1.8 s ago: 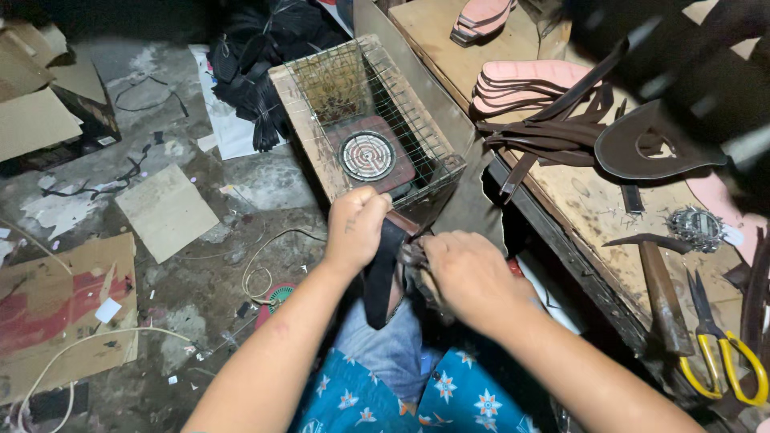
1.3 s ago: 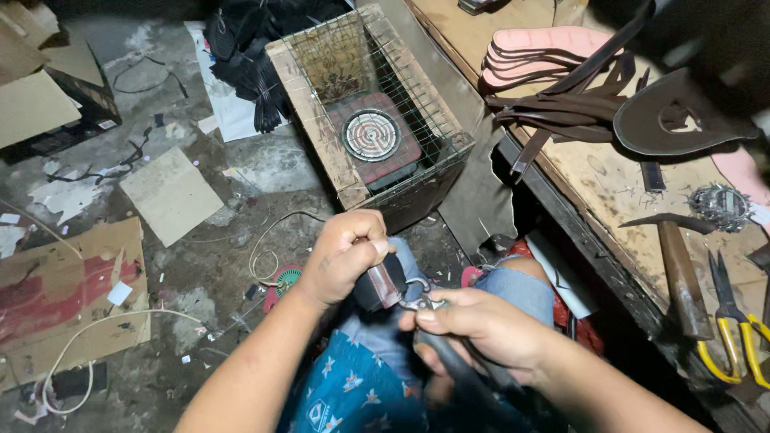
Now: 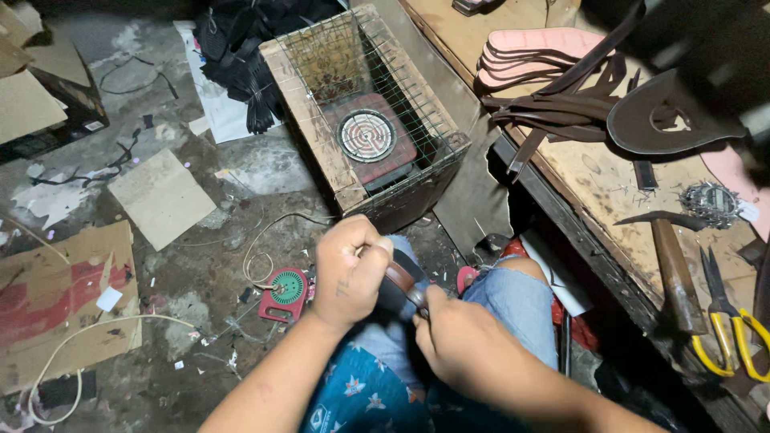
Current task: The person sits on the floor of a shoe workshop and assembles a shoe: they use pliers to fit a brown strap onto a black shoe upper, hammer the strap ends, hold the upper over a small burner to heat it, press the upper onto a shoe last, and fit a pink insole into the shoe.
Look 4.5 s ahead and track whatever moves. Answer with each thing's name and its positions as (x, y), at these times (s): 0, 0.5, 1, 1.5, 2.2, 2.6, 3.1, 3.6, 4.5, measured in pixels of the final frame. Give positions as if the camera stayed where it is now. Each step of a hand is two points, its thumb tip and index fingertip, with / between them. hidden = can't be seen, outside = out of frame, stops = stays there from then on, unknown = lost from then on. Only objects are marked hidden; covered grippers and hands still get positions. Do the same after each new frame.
black shoe on a last with pink insole: (397, 286) (330, 264) (346, 271) (366, 286) (365, 276) (364, 279) (357, 278) (354, 290) (333, 288)
metal pincer pliers: (423, 310) (350, 290) (362, 331) (393, 305) (379, 299) (373, 306) (361, 305) (376, 340) (345, 330)
left hand: (385, 244)/(375, 257) (320, 275)/(330, 232) (330, 283)/(342, 241) (359, 303)/(369, 256) (358, 293)/(366, 260) (353, 299)/(360, 269) (342, 295)/(349, 268) (334, 314)/(340, 286) (310, 305)/(307, 272)
right hand: (419, 320)/(435, 313) (357, 301)/(372, 291) (358, 328)/(333, 303) (404, 330)/(410, 306) (383, 308)/(394, 296) (376, 314)/(388, 305) (367, 310)/(384, 301) (337, 348)/(344, 353) (323, 335)/(333, 337)

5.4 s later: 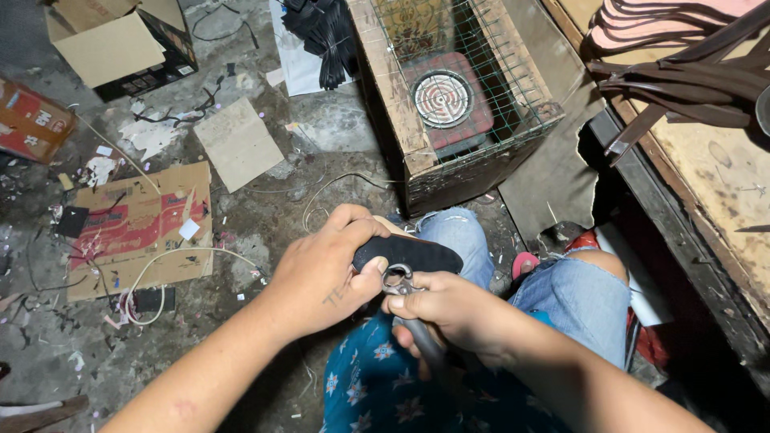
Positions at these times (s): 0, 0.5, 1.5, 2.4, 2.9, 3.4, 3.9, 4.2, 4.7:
black shoe on a last with pink insole: (405, 256) (401, 260) (529, 277) (533, 260) (540, 258) (538, 271) (499, 291) (528, 309) (564, 319)
metal pincer pliers: (416, 319) (410, 314) (577, 376) (577, 376) (577, 376) (577, 376) (568, 370) (664, 370) (637, 336)
wooden-handled cobbler's hammer: (758, 230) (758, 230) outside (628, 288) (575, 299) outside outside stops
left hand: (379, 269)/(381, 235) (369, 253)/(367, 227) (478, 276)/(479, 248) (490, 279)/(493, 224) (487, 278)/(495, 230) (500, 286)/(504, 231) (502, 240)/(514, 218) (561, 279)/(566, 241) (599, 321)/(627, 280)
right hand: (392, 305)/(395, 319) (411, 340)/(418, 320) (758, 300)/outside (575, 308)/(579, 296) (534, 294)/(533, 273) (763, 274)/outside (550, 383)/(563, 346) (638, 379)/(644, 361) (624, 346)/(630, 304)

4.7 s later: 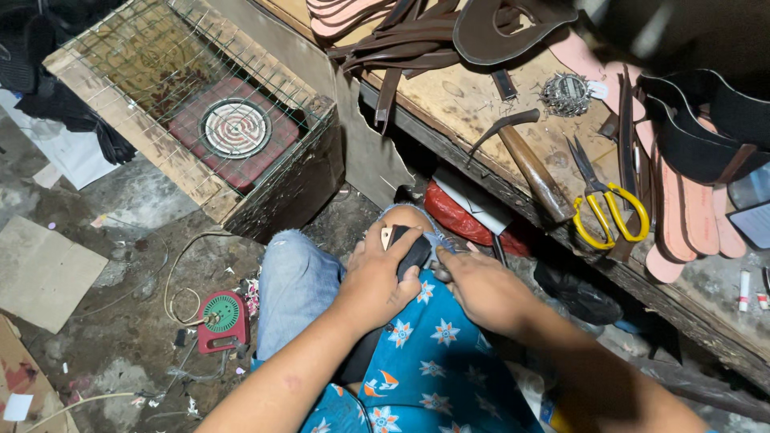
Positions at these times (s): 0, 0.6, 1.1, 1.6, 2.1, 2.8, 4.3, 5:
black shoe on a last with pink insole: (387, 292) (395, 276) (402, 256) (411, 244) (410, 248) (368, 317) (338, 340) (330, 324)
metal pincer pliers: (448, 272) (437, 262) (439, 260) (443, 259) (446, 264) (406, 318) (387, 322) (375, 315)
left hand: (414, 277)/(418, 230) (418, 262)/(418, 226) (424, 255)/(428, 227) (433, 248)/(439, 224) (430, 256)/(437, 235) (375, 324)/(383, 282) (346, 339)/(345, 299) (337, 317)/(337, 290)
right hand: (450, 283)/(439, 245) (444, 273)/(446, 262) (447, 277)/(452, 266) (457, 270)/(459, 264) (450, 275)/(461, 271) (413, 337)/(421, 323) (389, 349)/(391, 313) (401, 327)/(400, 315)

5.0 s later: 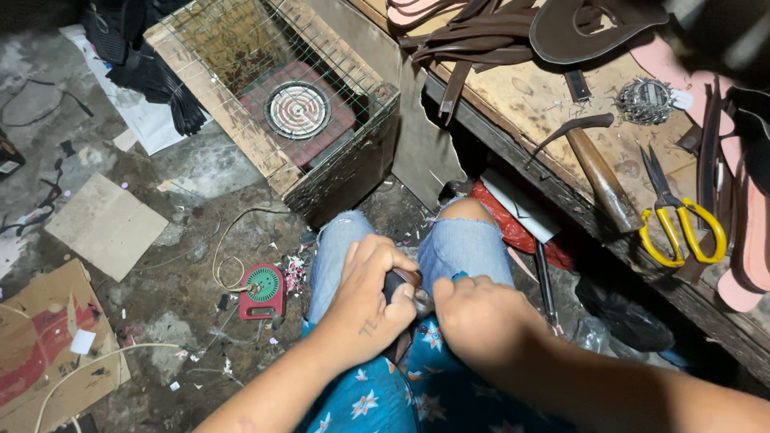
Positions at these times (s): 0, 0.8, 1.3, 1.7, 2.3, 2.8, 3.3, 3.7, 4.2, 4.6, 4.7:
black shoe on a last with pink insole: (398, 301) (437, 248) (407, 241) (409, 239) (403, 234) (399, 237) (396, 240) (391, 227) (384, 243) stops
metal pincer pliers: (430, 302) (499, 341) stops
wooden-handled cobbler's hammer: (598, 171) (592, 164) (584, 260) (537, 255) (531, 259) (507, 268) (549, 251) (504, 249) (567, 233) (495, 265) (516, 266)
left hand: (405, 294)/(408, 269) (453, 264)/(444, 196) (453, 250)/(476, 217) (467, 261)/(477, 210) (466, 256)/(471, 207) (460, 252)/(462, 202) (459, 265)/(458, 212) (447, 245)/(457, 199) (430, 262)/(413, 222) (425, 255)/(416, 223) (426, 252)/(416, 220)
right hand: (460, 316)/(459, 304) (582, 199)/(617, 168) (571, 250)/(570, 239) (521, 238)/(518, 240) (501, 238)/(502, 236) (482, 249)/(491, 238) (523, 233)/(521, 232) (482, 232)/(484, 235) (535, 224)/(532, 191) (484, 270)/(487, 251) (492, 268)/(498, 248)

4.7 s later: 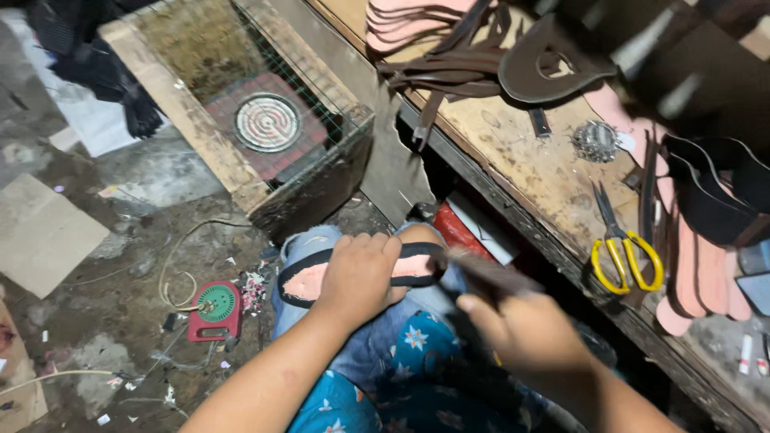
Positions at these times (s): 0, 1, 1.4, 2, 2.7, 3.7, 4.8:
black shoe on a last with pink insole: (361, 272) (361, 264) (364, 260) (361, 275) (354, 265) (301, 316) (244, 352)
wooden-handled cobbler's hammer: (487, 301) (684, 276) (656, 293) (555, 300) (460, 313) (432, 265) (335, 312)
left hand: (402, 287)/(394, 254) (404, 290)/(389, 252) (407, 285)/(392, 249) (423, 287)/(414, 254) (381, 296)/(351, 235) (254, 246)/(289, 224) (189, 312)/(226, 286)
right hand: (468, 307)/(473, 286) (599, 330)/(579, 304) (491, 321)/(496, 291) (529, 311)/(537, 266) (455, 334)/(453, 296) (441, 297)/(437, 248) (347, 345)/(333, 295)

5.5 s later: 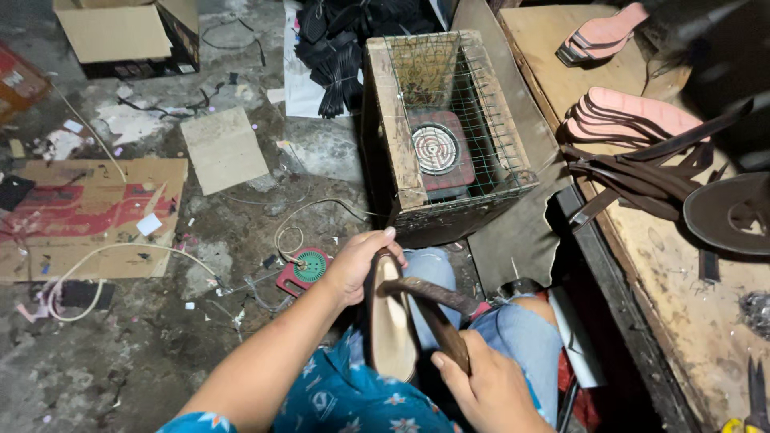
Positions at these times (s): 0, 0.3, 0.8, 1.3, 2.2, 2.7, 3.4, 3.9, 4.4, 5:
black shoe on a last with pink insole: (391, 319) (409, 317) (443, 305) (470, 326) (492, 318) (497, 313) (514, 296) (536, 356) (479, 320) (499, 313)
wooden-handled cobbler's hammer: (443, 327) (526, 316) (579, 356) (589, 339) (627, 388) (668, 369) (739, 373) (739, 373) (709, 364) (603, 380)
left hand: (395, 225)/(403, 251) (395, 234)/(430, 269) (444, 257)/(467, 291) (479, 314)/(492, 292) (508, 343)/(530, 310) (518, 340)/(537, 300) (496, 244)/(528, 237) (515, 293)/(575, 353) (501, 304)/(490, 306) (488, 333)/(492, 294)
right hand: (443, 355)/(458, 337) (520, 348)/(529, 313) (563, 389)/(571, 339) (587, 381)/(601, 342) (601, 430)/(613, 415) (652, 405)/(679, 397) (570, 368)/(541, 350) (633, 304)/(592, 293) (673, 383)/(724, 368) (579, 402)/(588, 374)

